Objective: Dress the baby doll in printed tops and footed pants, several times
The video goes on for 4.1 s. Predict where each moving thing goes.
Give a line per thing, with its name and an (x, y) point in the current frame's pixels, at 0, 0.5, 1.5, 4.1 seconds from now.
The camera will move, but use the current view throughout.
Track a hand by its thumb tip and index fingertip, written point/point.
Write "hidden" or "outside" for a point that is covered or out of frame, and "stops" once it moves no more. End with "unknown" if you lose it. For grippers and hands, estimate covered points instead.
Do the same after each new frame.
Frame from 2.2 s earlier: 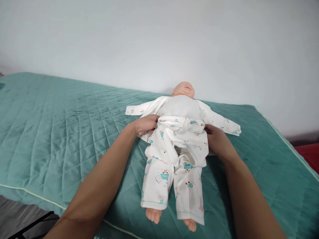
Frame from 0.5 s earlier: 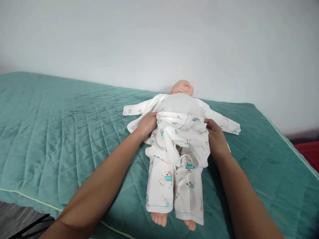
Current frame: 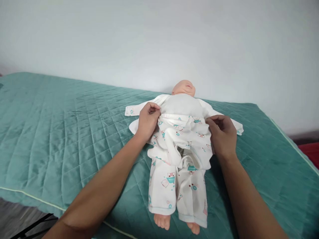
white printed baby pants: (180, 161) (180, 162) (178, 154) (175, 147)
left hand: (160, 113)/(161, 110) (173, 121)/(171, 115) (173, 104)/(168, 105) (166, 117)/(164, 121)
right hand: (207, 120)/(209, 118) (200, 120)/(200, 116) (194, 110)/(200, 118) (198, 128)/(198, 124)

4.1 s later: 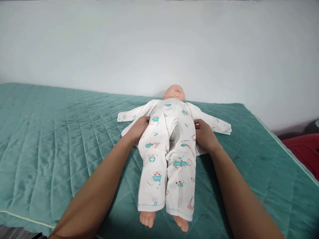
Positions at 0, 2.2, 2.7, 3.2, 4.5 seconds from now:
right hand: (189, 130)/(190, 126) (184, 126)/(180, 123) (184, 124)/(182, 121) (185, 125)/(181, 119) (188, 117)/(190, 116)

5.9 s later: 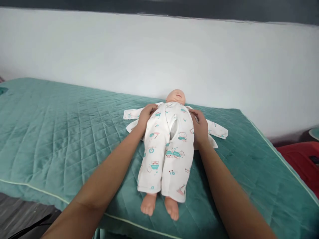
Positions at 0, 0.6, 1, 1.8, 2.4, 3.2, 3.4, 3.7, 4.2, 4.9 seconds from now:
white printed baby pants: (168, 145) (166, 143) (167, 144) (167, 146) (167, 150) (167, 150) (173, 146) (172, 145) (172, 154) (172, 154)
left hand: (156, 113)/(158, 111) (140, 187)/(145, 181) (141, 189)/(144, 186) (161, 193)/(167, 190) (143, 212)/(152, 197) (156, 149)/(162, 139) (161, 147)/(165, 140) (162, 145)/(164, 138) (157, 152)/(155, 155) (137, 123)/(137, 124)
right hand: (191, 115)/(188, 111) (158, 195)/(158, 189) (157, 192)/(156, 187) (180, 195)/(179, 191) (197, 208)/(195, 199) (187, 153)/(183, 149) (188, 151)/(185, 146) (187, 148)/(186, 151) (191, 156)/(190, 162) (206, 141)/(209, 143)

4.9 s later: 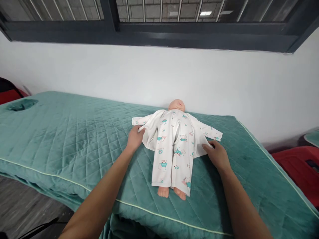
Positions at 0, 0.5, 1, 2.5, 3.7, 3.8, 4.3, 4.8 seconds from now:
left hand: (144, 128)/(144, 128) (165, 118)/(168, 118) (171, 107)/(173, 108) (176, 113)/(177, 112) (175, 111)/(176, 111) (175, 112)/(176, 111) (175, 111)/(178, 111) (176, 114)/(178, 110)
right hand: (203, 143)/(205, 145) (197, 128)/(197, 123) (187, 116)/(185, 115) (180, 116)/(180, 117) (178, 113)/(176, 111) (178, 114)/(176, 111) (177, 116)/(176, 112) (178, 117)/(176, 112)

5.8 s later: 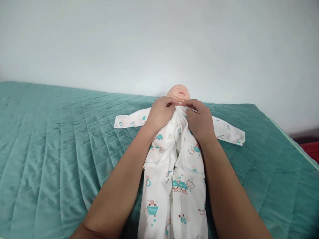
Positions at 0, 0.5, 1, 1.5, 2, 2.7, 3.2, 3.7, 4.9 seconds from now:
left hand: (174, 106)/(181, 106) (172, 107)/(181, 108) (173, 109)/(182, 108) (174, 105)/(180, 106) (171, 105)/(180, 105) (174, 122)/(175, 122) (177, 118)/(175, 121) (177, 123)/(179, 123) (177, 122)/(177, 121)
right hand: (190, 112)/(181, 106) (190, 112)/(181, 109) (191, 110)/(182, 108) (190, 110)/(182, 110) (189, 111)/(179, 107) (182, 128)/(186, 124) (182, 129)/(182, 129) (182, 127)/(184, 127) (177, 128)/(179, 123)

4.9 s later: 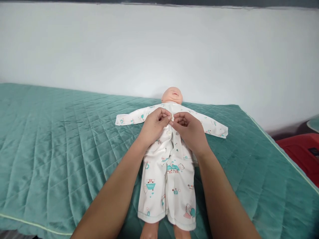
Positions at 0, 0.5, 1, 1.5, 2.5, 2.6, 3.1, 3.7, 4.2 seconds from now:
left hand: (171, 117)/(171, 117) (172, 116)/(173, 113) (168, 119)/(171, 113) (169, 122)/(167, 126) (171, 133)/(168, 134) (172, 133)/(169, 134) stops
right hand: (171, 122)/(173, 118) (171, 125)/(169, 118) (170, 125)/(170, 117) (168, 128)/(173, 119) (175, 129)/(178, 135) (175, 129)/(177, 133) (171, 132)/(174, 132) (169, 136)/(174, 132) (171, 136)/(175, 134)

